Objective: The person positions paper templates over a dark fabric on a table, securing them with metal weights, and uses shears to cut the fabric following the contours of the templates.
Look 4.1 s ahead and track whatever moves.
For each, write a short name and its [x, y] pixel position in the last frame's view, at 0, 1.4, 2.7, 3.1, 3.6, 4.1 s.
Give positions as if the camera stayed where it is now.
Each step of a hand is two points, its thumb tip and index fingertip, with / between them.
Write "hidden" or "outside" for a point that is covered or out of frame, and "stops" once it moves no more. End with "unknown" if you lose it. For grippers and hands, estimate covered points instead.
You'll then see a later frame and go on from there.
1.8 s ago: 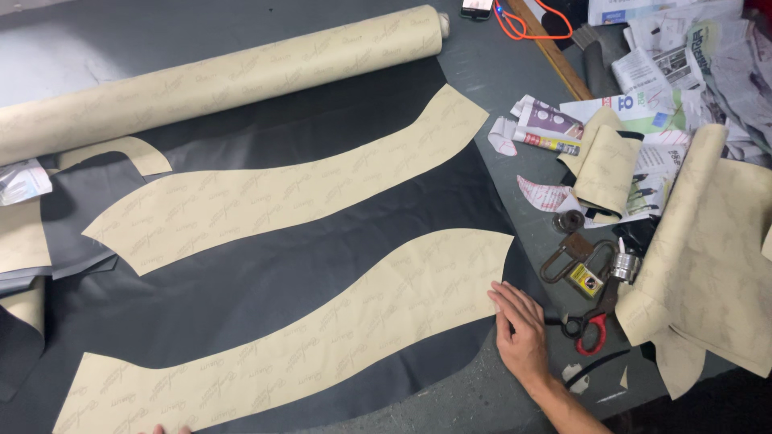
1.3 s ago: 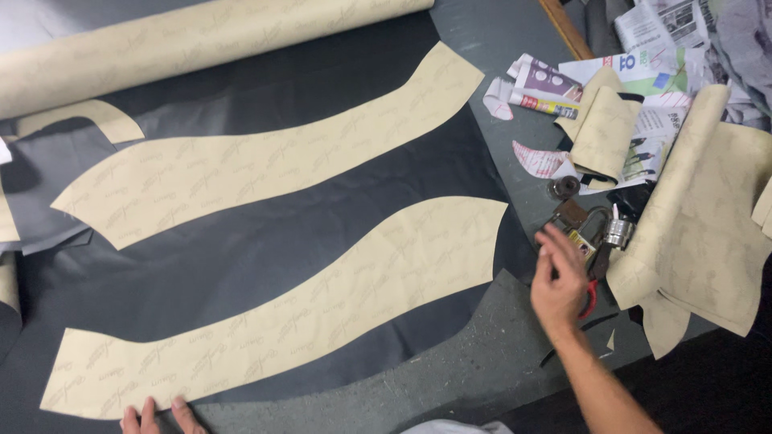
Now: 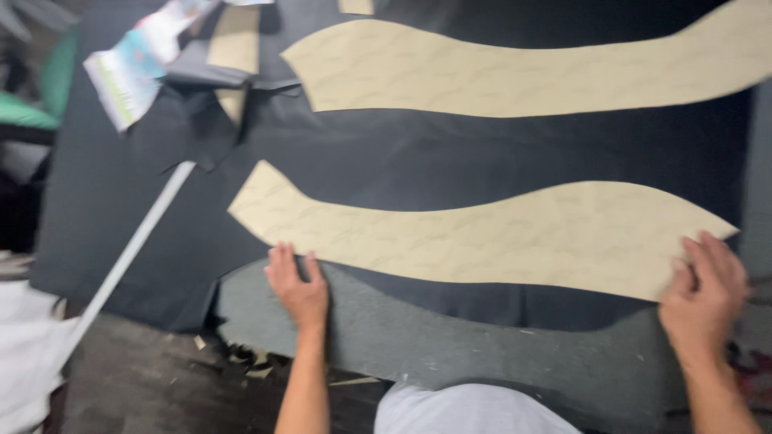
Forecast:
left hand: [309, 256]/[288, 245] [335, 245]/[311, 236] [341, 245]/[317, 236] stops
right hand: [679, 266]/[683, 249] [699, 278]/[718, 250] [693, 280]/[711, 252] [751, 292]/outside outside [735, 270]/outside

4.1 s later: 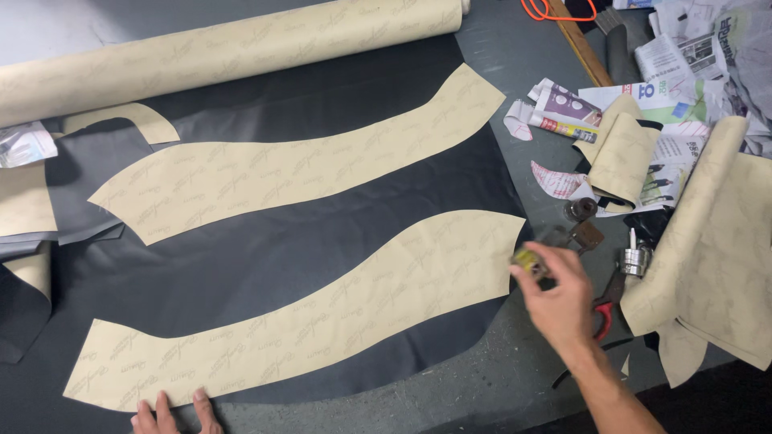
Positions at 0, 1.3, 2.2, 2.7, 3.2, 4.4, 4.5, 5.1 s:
padlock with yellow label: [531, 262] [458, 251] [469, 251] stops
rusty brown padlock: [581, 239] [581, 239] [581, 239] [554, 252] [512, 270] [361, 314] stops
dark steel socket: [581, 209] [581, 209] [566, 219] [565, 219] [516, 230] [426, 288] [416, 285] [411, 297]
shiny chrome socket: [635, 262] [635, 262] [635, 262] [635, 262] [635, 262] [635, 262] [635, 262] [602, 274]
left hand: [197, 389]/[162, 397] [191, 397]/[153, 403] [188, 403]/[149, 404] [186, 410]/[148, 410] [190, 410]/[150, 413] unknown
right hand: [515, 273]/[527, 247] [473, 266]/[458, 233] [553, 243]/[564, 204] [564, 234]/[562, 207] [512, 247]/[510, 219] [435, 300]/[431, 269] [472, 278]/[470, 251] [591, 283]/[601, 267]

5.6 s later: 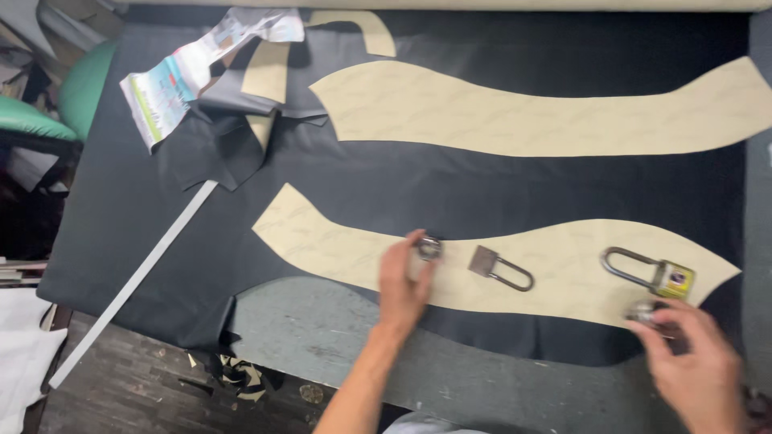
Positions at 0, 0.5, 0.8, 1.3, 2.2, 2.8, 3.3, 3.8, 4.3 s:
rusty brown padlock: [498, 268] [498, 268] [498, 268] [441, 248] [513, 224] stops
dark steel socket: [427, 248] [282, 229] [276, 213] [276, 213] [276, 213] [276, 213] hidden hidden hidden
shiny chrome socket: [648, 316] [368, 266] [346, 252] [315, 254] [342, 234] [342, 234] hidden hidden hidden
red and black handled shears: outside outside outside outside outside outside outside outside [622, 432]
left hand: [432, 261]/[419, 233] [290, 231]/[274, 218] [290, 227]/[264, 210] [328, 261]/[313, 235] [665, 270]/[667, 229] [662, 270]/[676, 243] [684, 285]/[709, 259] [675, 315]/[716, 261] [667, 310]/[713, 265]
right hand: [638, 326]/[658, 317] [375, 280]/[359, 249] [373, 268]/[359, 235] [450, 268]/[437, 237] [745, 398]/outside [760, 414]/outside outside outside outside

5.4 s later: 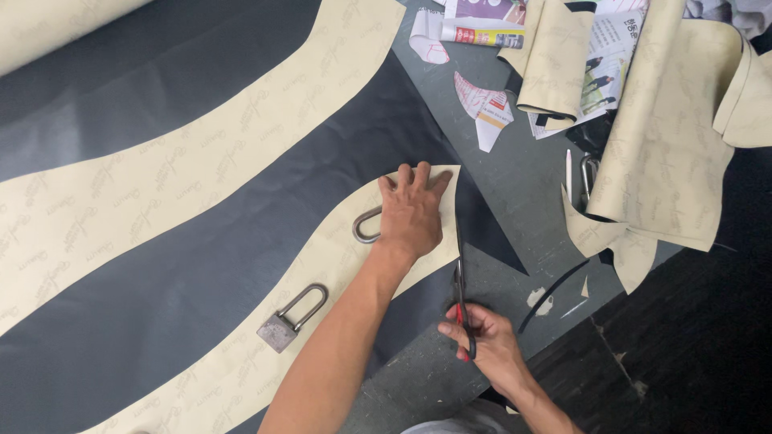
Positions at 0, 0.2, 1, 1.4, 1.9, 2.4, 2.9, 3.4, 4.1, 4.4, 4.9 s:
red and black handled shears: [461, 295] [458, 292] [451, 284] [446, 274] [443, 266] [446, 257] [523, 237] [525, 257] [554, 244] [534, 247] [533, 247]
small black fabric offcut: hidden hidden hidden hidden hidden [481, 225] [477, 215] [476, 288] hidden hidden hidden
left hand: [429, 216]/[447, 173] [436, 216]/[446, 174] [429, 204]/[447, 171] [424, 203]/[448, 169] [420, 202]/[447, 168] [429, 201]/[450, 168] [476, 236]/[472, 193] [466, 316]/[461, 301] [498, 366]/[505, 355] [478, 344]/[457, 326] [463, 353]/[438, 317]
right hand: [441, 326]/[446, 320] [436, 317]/[443, 315] [428, 287]/[439, 297] [422, 273]/[432, 284] [420, 262]/[429, 274] [426, 255]/[430, 264] [498, 266]/[497, 255] [524, 293]/[519, 279] [603, 268]/[576, 253] [577, 270]/[551, 252] [579, 265]/[553, 248]

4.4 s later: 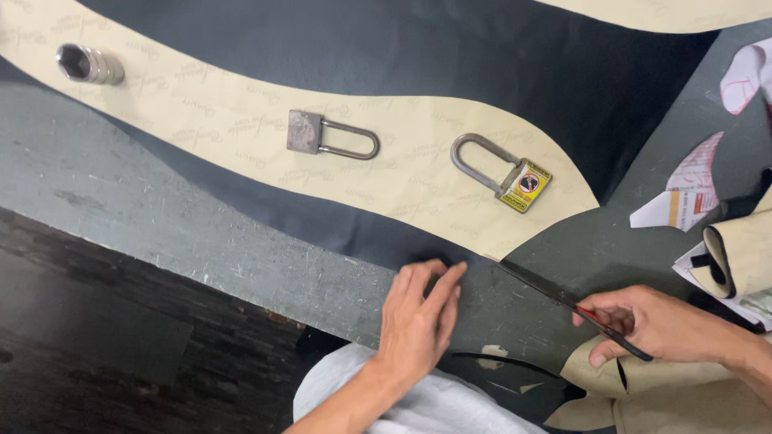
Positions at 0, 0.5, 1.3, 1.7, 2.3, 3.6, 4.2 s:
red and black handled shears: [577, 309] [574, 307] [577, 302] [579, 299] [563, 291] [522, 261] [486, 245]
left hand: [449, 293]/[457, 264] [427, 281]/[454, 240] [438, 279]/[459, 240] [440, 276]/[460, 238] [445, 273]/[455, 241] [452, 268]/[441, 269] [450, 269]/[441, 268]
right hand: [579, 364]/[578, 329] [584, 363]/[582, 329] [586, 359]/[581, 323] [585, 352]/[579, 318] [568, 343]/[564, 312] [529, 311]/[529, 284] [502, 293]/[502, 267]

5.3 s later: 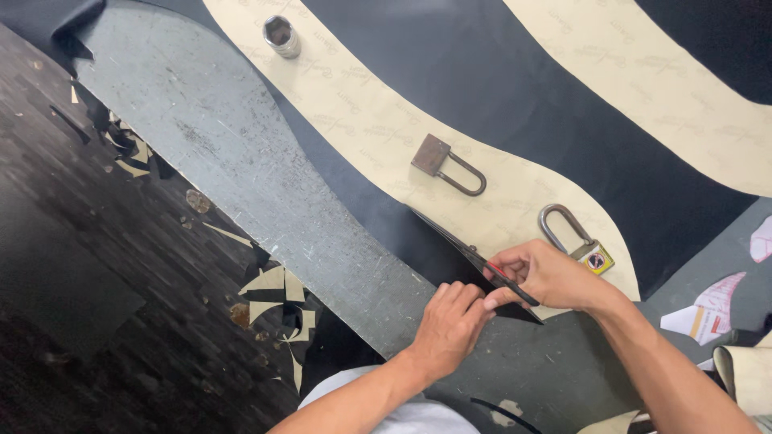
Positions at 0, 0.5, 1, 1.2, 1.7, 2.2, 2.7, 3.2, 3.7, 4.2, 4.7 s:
red and black handled shears: [482, 264] [461, 246] [432, 215] [424, 207] [424, 214] [443, 230] [454, 219] [449, 211] [459, 219] [434, 232] [427, 223]
left hand: [492, 316]/[488, 305] [490, 316]/[485, 311] [489, 317]/[484, 313] [488, 318]/[483, 315] [473, 316]/[469, 312] [362, 184]/[366, 191] [373, 190]/[378, 201] [376, 201]/[376, 209] [389, 208]/[390, 219] [374, 211]/[378, 225] [375, 215]/[380, 228]
right hand: [485, 306]/[493, 289] [457, 284]/[469, 270] [427, 258]/[442, 245] [416, 250]/[435, 238] [421, 260]/[436, 246] [441, 274]/[453, 261] [437, 261]/[464, 247] [435, 252]/[459, 246] [446, 261]/[475, 255] [426, 276]/[452, 270] [419, 264]/[438, 254]

